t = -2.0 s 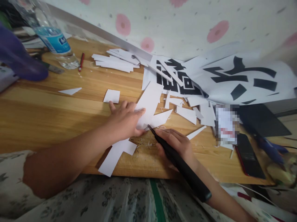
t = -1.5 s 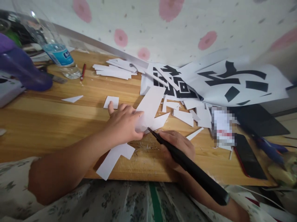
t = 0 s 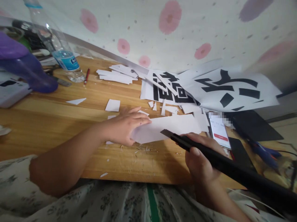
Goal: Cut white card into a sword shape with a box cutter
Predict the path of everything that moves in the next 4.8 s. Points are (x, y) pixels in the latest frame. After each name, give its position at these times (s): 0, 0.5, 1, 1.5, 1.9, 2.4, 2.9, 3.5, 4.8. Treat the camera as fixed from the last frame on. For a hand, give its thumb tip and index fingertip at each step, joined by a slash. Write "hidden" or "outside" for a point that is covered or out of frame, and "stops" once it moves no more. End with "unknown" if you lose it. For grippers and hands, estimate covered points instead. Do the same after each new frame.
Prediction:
white card sword cutout: (151, 130) (140, 129) (139, 131) (138, 132) (138, 132) (138, 132) (139, 133) (140, 134) (139, 131)
black box cutter: (218, 162) (185, 131) (172, 134) (171, 138) (171, 137) (171, 138) (171, 142) (174, 145) (170, 121)
left hand: (134, 141)/(151, 124) (131, 135)/(141, 116) (133, 135)/(143, 120) (132, 133)/(143, 120) unknown
right hand: (189, 149)/(186, 136) (157, 130)/(153, 124) (148, 130)/(145, 126) (146, 132)/(143, 127) (147, 131)/(143, 127) (146, 132)/(143, 128) (148, 134)/(144, 131) (152, 137)/(148, 134) (150, 127)/(146, 120)

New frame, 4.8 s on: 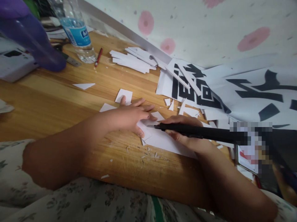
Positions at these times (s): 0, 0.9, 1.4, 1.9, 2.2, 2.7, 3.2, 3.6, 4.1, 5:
white card sword cutout: (149, 131) (150, 133) (150, 132) (151, 133) (151, 133) (152, 133) (154, 133) (153, 133) (154, 133) (157, 134)
black box cutter: (199, 133) (199, 133) (202, 136) (210, 140) (210, 140) (216, 144) (223, 147) (227, 150) (236, 154) (267, 165)
left hand: (141, 138)/(156, 120) (143, 137)/(156, 120) (143, 137)/(156, 120) (141, 136)/(155, 120) (141, 136)/(155, 120) (140, 133)/(155, 119) (140, 133)/(155, 120) (141, 134)/(154, 120) (141, 134)/(153, 120) (142, 128)/(153, 119)
right hand: (168, 133)/(163, 124) (169, 136)/(160, 127) (173, 137)/(169, 129) (183, 142)/(177, 134) (183, 142)/(176, 134) (191, 146)/(182, 135) (202, 151)/(188, 137) (204, 152)/(192, 139) (212, 156)/(202, 145) (246, 172)/(226, 155)

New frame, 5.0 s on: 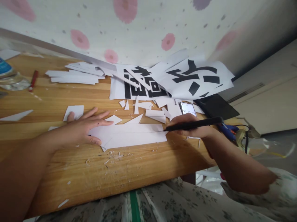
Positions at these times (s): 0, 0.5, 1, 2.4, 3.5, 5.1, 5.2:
white card sword cutout: (120, 135) (120, 135) (112, 142) (134, 83) (116, 77) (117, 85) (136, 80)
black box cutter: (193, 125) (192, 126) (218, 146) (154, 133) stops
left hand: (102, 136)/(112, 123) (111, 142)/(117, 125) (117, 153)/(133, 127) (136, 108)/(128, 51) (112, 55)/(116, 49) (118, 72)/(129, 62) (124, 83)/(132, 66)
right hand: (178, 135)/(168, 129) (177, 135)/(168, 129) (191, 159)/(173, 147) (147, 84)/(137, 92) (164, 14)/(141, 36) (158, 33)/(152, 48) (175, 26)/(168, 43)

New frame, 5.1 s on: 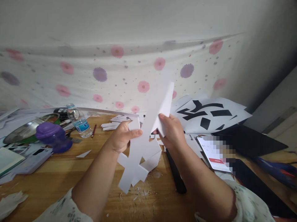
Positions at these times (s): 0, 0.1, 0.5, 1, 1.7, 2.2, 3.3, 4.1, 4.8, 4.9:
white card sword cutout: (145, 134) (153, 133) (146, 124) (143, 131) (150, 113) (150, 114) (150, 114) (160, 120) (158, 125) (159, 126)
black box cutter: (175, 171) (175, 171) (175, 171) (175, 171) (175, 171) (175, 171) (168, 126) (161, 131) (159, 136) (159, 137)
long white card offcut strip: (165, 110) (181, 103) (172, 99) (162, 124) (152, 143) (152, 143) (152, 143) hidden hidden hidden
left hand: (146, 132)/(150, 124) (149, 135)/(151, 126) (145, 128)/(146, 123) (146, 125)/(144, 124) (143, 125)/(134, 109) (145, 130)/(138, 115) (132, 132)/(134, 113) (145, 145)/(142, 116) (142, 156)/(146, 117) (142, 157)/(146, 117)
right hand: (160, 112)/(159, 115) (167, 108)/(167, 111) (165, 109)/(163, 112) (160, 121)/(160, 121) (155, 118)/(159, 122) (168, 145)/(168, 141) (163, 132)/(161, 131) (156, 133)/(152, 128) (153, 142)/(152, 139) (153, 143)/(152, 139)

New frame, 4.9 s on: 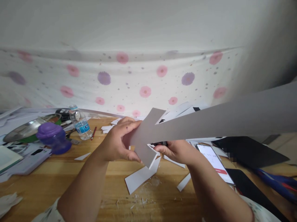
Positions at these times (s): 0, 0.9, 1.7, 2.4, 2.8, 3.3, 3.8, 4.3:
white card sword cutout: (161, 132) (160, 134) (162, 129) (160, 128) (160, 130) (163, 138) (165, 139) (158, 127)
left hand: (143, 163)/(148, 123) (147, 165)/(149, 122) (147, 159)/(144, 120) (147, 160)/(146, 121) (148, 161)/(147, 122) (148, 169)/(151, 125) (147, 165)/(149, 124) (142, 157)/(141, 118)
right hand: (155, 149)/(153, 145) (157, 146)/(153, 144) (160, 139)/(156, 137) (157, 142)/(154, 138) (157, 144)/(156, 140) (159, 152)/(156, 148) (159, 151)/(157, 152) (158, 145)/(159, 143)

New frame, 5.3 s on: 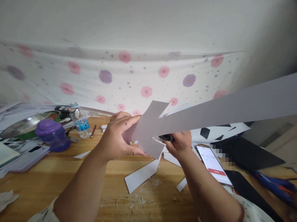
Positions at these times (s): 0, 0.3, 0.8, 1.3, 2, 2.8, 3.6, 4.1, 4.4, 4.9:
white card sword cutout: (163, 125) (159, 120) (162, 125) (162, 129) stops
black box cutter: (166, 137) (177, 130) (165, 137) (164, 140) (168, 143) (164, 139) (167, 142) (164, 138) stops
right hand: (160, 136)/(160, 134) (168, 130)/(167, 133) (158, 140)/(158, 138) (158, 143)/(157, 142) (163, 151)/(161, 149) (156, 140)/(155, 136) (161, 149)/(161, 146) (155, 140)/(156, 137) (154, 143)/(155, 141) (157, 143)/(157, 138)

